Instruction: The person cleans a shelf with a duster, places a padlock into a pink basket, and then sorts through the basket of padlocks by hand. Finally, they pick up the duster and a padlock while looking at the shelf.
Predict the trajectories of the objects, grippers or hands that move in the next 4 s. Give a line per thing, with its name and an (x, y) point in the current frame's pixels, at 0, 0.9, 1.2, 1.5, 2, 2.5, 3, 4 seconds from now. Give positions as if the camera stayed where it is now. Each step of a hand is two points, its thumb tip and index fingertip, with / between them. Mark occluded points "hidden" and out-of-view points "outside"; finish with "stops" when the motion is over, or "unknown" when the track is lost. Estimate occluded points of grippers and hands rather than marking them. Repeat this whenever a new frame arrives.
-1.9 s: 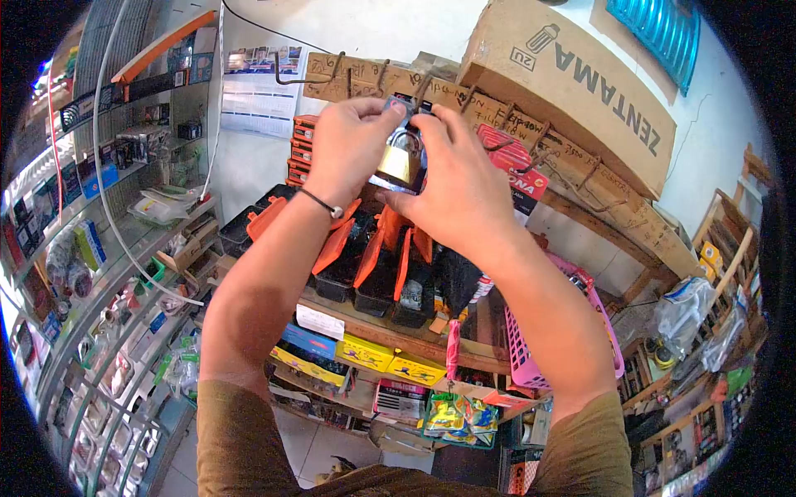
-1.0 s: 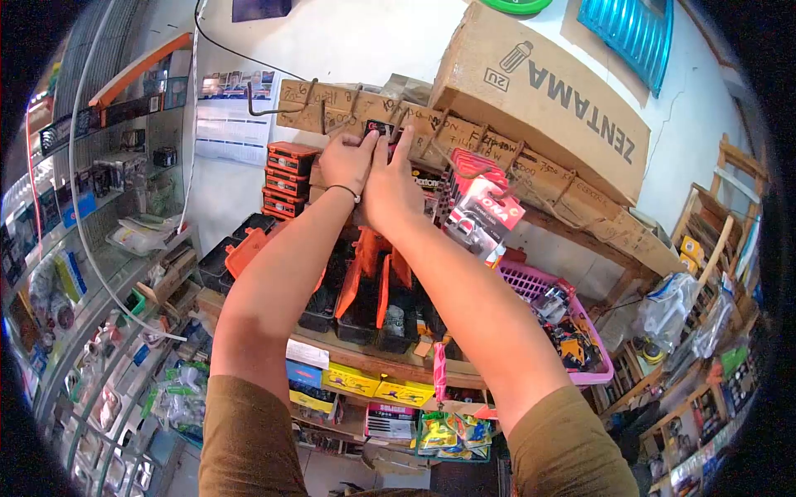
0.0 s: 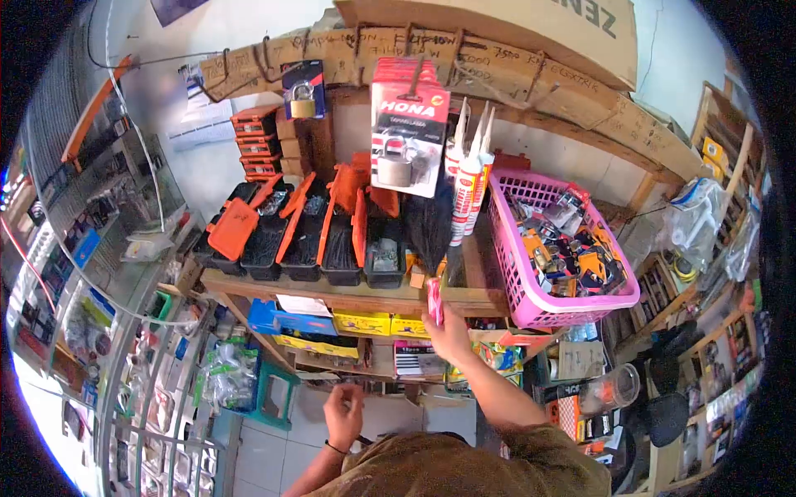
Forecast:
black feather duster with a pink handle: (430, 236) (505, 262) (564, 239) (570, 208) (549, 214) (567, 220) (467, 301) (464, 346)
brass padlock on a dark blue card: hidden hidden hidden hidden (560, 247) (604, 295) (539, 313) (407, 335)
left hand: (356, 390)/(356, 391) (513, 320)/(512, 344) (557, 273)/(557, 285) (560, 233)/(571, 231) (525, 224)/(549, 224) (572, 293)/(573, 269) (463, 366)/(462, 345) (419, 340)/(423, 321)
right hand: (425, 316)/(432, 308) (583, 365)/(592, 353) (599, 277)/(602, 265) (571, 259)/(570, 243) (571, 260)/(565, 240) (611, 312)/(610, 275) (488, 390)/(502, 328) (502, 422)/(504, 428)

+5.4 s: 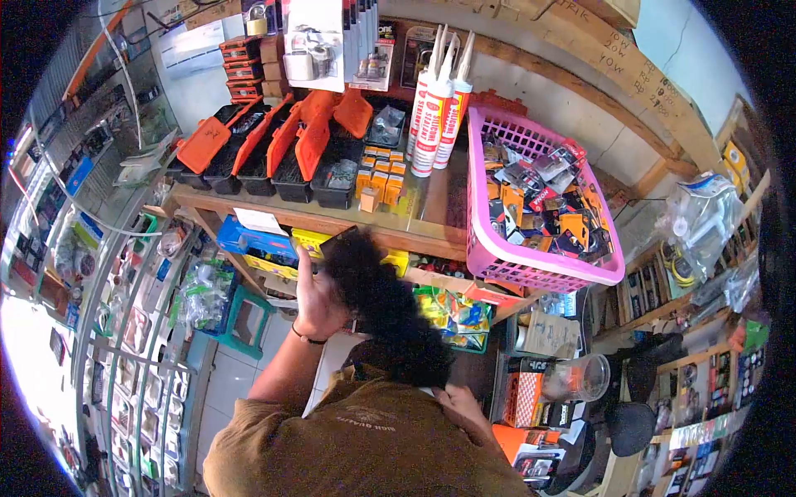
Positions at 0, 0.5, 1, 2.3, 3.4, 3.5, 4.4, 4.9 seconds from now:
black feather duster with a pink handle: (388, 311) (373, 321) (382, 309) (355, 339) (372, 310) (387, 301) (387, 314) (398, 312)
brass padlock on a dark blue card: (341, 246) (333, 251) (319, 268) (351, 279) (317, 285) (331, 282) (333, 294) (357, 292)
left hand: (300, 244)/(363, 235) (281, 254)/(349, 241) (275, 255)/(335, 239) (286, 261)/(355, 246) (273, 263)/(332, 248) (281, 261)/(341, 248) (281, 272)/(346, 256) (310, 267)/(382, 262)

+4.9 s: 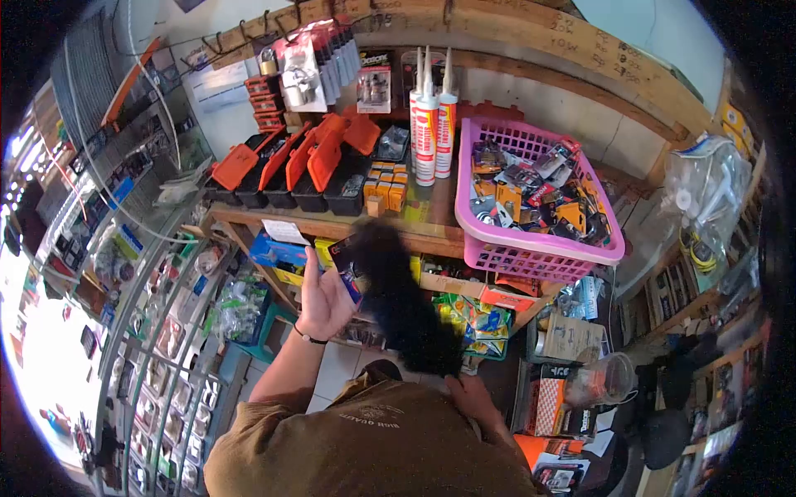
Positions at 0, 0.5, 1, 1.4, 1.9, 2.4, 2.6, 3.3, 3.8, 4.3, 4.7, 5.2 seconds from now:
black feather duster with a pink handle: (400, 304) (419, 293) (406, 291) (365, 316) (356, 310) (351, 293) (355, 291) (322, 325) (334, 317) (342, 301) (348, 290) (343, 292)
brass padlock on a dark blue card: (348, 270) (371, 252) (339, 249) (316, 237) (304, 243) (272, 264) (273, 265) (260, 268) (248, 264) (255, 279) stops
left hand: (309, 247)/(370, 245) (335, 225)/(393, 225) (302, 231)/(352, 227) (280, 227)/(334, 216) (273, 251)/(318, 241) (240, 253)/(282, 236) (243, 254)/(284, 242) (226, 270)/(262, 249) (224, 276)/(256, 255) (233, 275)/(266, 254) stops
right hand: (443, 380)/(452, 385) (453, 375)/(461, 381) (434, 366)/(444, 382) (420, 364)/(437, 380) (399, 365)/(418, 377) (376, 359)/(398, 370) (378, 359)/(400, 373) (369, 357)/(391, 364) (380, 359)/(399, 365) (379, 353)/(400, 361) (383, 347)/(399, 359) (375, 347)/(397, 361)

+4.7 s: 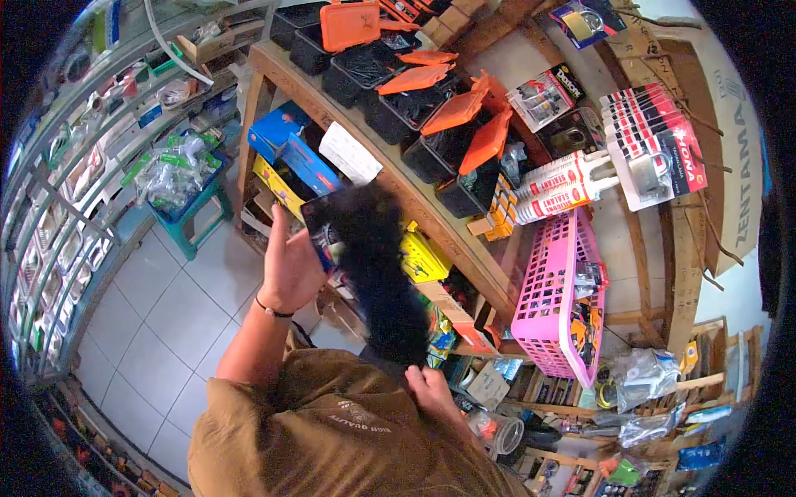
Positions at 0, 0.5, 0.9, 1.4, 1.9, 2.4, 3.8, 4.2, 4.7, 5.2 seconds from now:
black feather duster with a pink handle: (382, 276) (380, 280) (342, 300) (348, 290) (385, 281) (383, 277) (348, 308) (404, 268) (423, 279) (446, 290)
brass padlock on a dark blue card: (323, 232) (325, 235) (342, 226) (334, 234) (326, 242) (333, 243) (378, 241) (391, 233) (469, 220) hidden
left hand: (277, 199)/(352, 202) (276, 204)/(351, 205) (279, 203)/(357, 206) (267, 204)/(345, 205) (271, 211)/(343, 212) (285, 205)/(358, 208) (319, 209)/(379, 218) (357, 187)/(427, 200) (457, 214)/(493, 221) (547, 262)/(565, 271)
right hand: (407, 369)/(411, 382) (407, 372)/(413, 386) (398, 379)/(412, 390) (396, 375)/(408, 387) (401, 372)/(406, 387) (401, 372)/(404, 384) (396, 386)/(402, 393) (420, 367)/(423, 376) (425, 375)/(425, 385) (443, 381)/(437, 390)

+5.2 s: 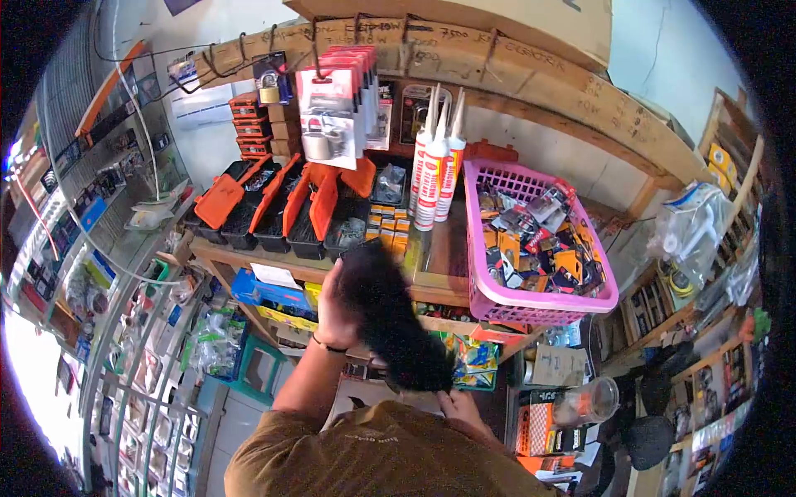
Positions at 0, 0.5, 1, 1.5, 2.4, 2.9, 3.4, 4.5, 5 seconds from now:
black feather duster with a pink handle: (392, 321) (398, 328) (385, 335) (386, 347) (408, 336) (399, 339) (407, 335) (380, 364) (389, 367)
brass padlock on a dark blue card: hidden hidden hidden (390, 286) (361, 310) (352, 319) (363, 316) (382, 303) (383, 304)
left hand: (348, 263)/(389, 251) (363, 275)/(404, 266) (363, 278)/(401, 267) (338, 282)/(393, 272) (333, 292)/(383, 281) (318, 295)/(375, 285) (324, 298)/(383, 289) (338, 299)/(401, 293) (343, 309)/(398, 298)
right hand: (436, 394)/(445, 404) (447, 395)/(450, 398) (442, 401)/(445, 399) (445, 407)/(451, 408) (435, 414)/(440, 422) (435, 414)/(443, 420) (435, 416)/(440, 422) (436, 428)/(443, 432) (436, 431)/(443, 439)

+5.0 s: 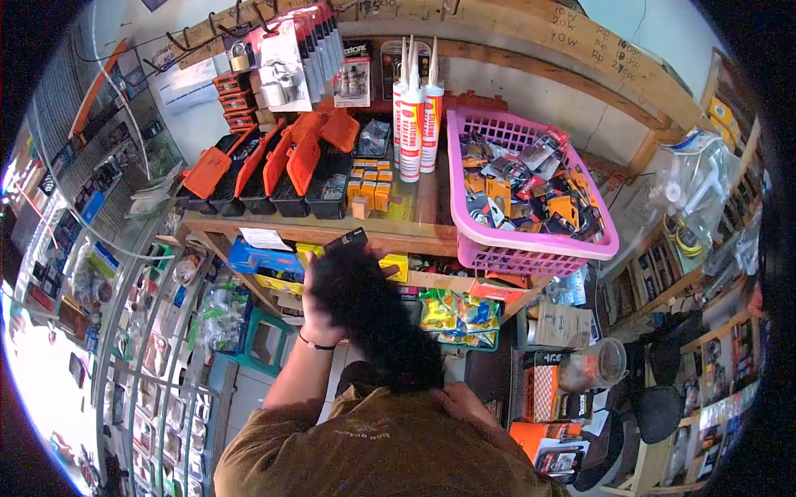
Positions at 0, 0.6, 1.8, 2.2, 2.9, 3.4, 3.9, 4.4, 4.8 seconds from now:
black feather duster with a pink handle: (378, 323) (385, 316) (376, 306) (410, 278) (377, 309) (375, 299) (353, 310) (346, 325) (382, 297)
brass padlock on a dark blue card: (352, 246) (345, 252) (336, 235) (328, 260) (325, 289) (312, 281) (286, 282) (322, 262) (323, 282)
left hand: (310, 252)/(368, 240) (305, 255)/(371, 244) (293, 245)/(351, 229) (291, 250)/(332, 237) (299, 268)/(328, 252) (272, 263)/(308, 238) (267, 260)/(309, 238) (267, 259)/(314, 239) (278, 261)/(322, 245)
right hand: (428, 391)/(437, 400) (434, 387)/(445, 398) (424, 378)/(437, 379) (431, 363)/(437, 380) (427, 375)/(437, 386) (426, 365)/(429, 372) (419, 364)/(427, 369) (419, 372)/(434, 381) (429, 372)/(445, 380)

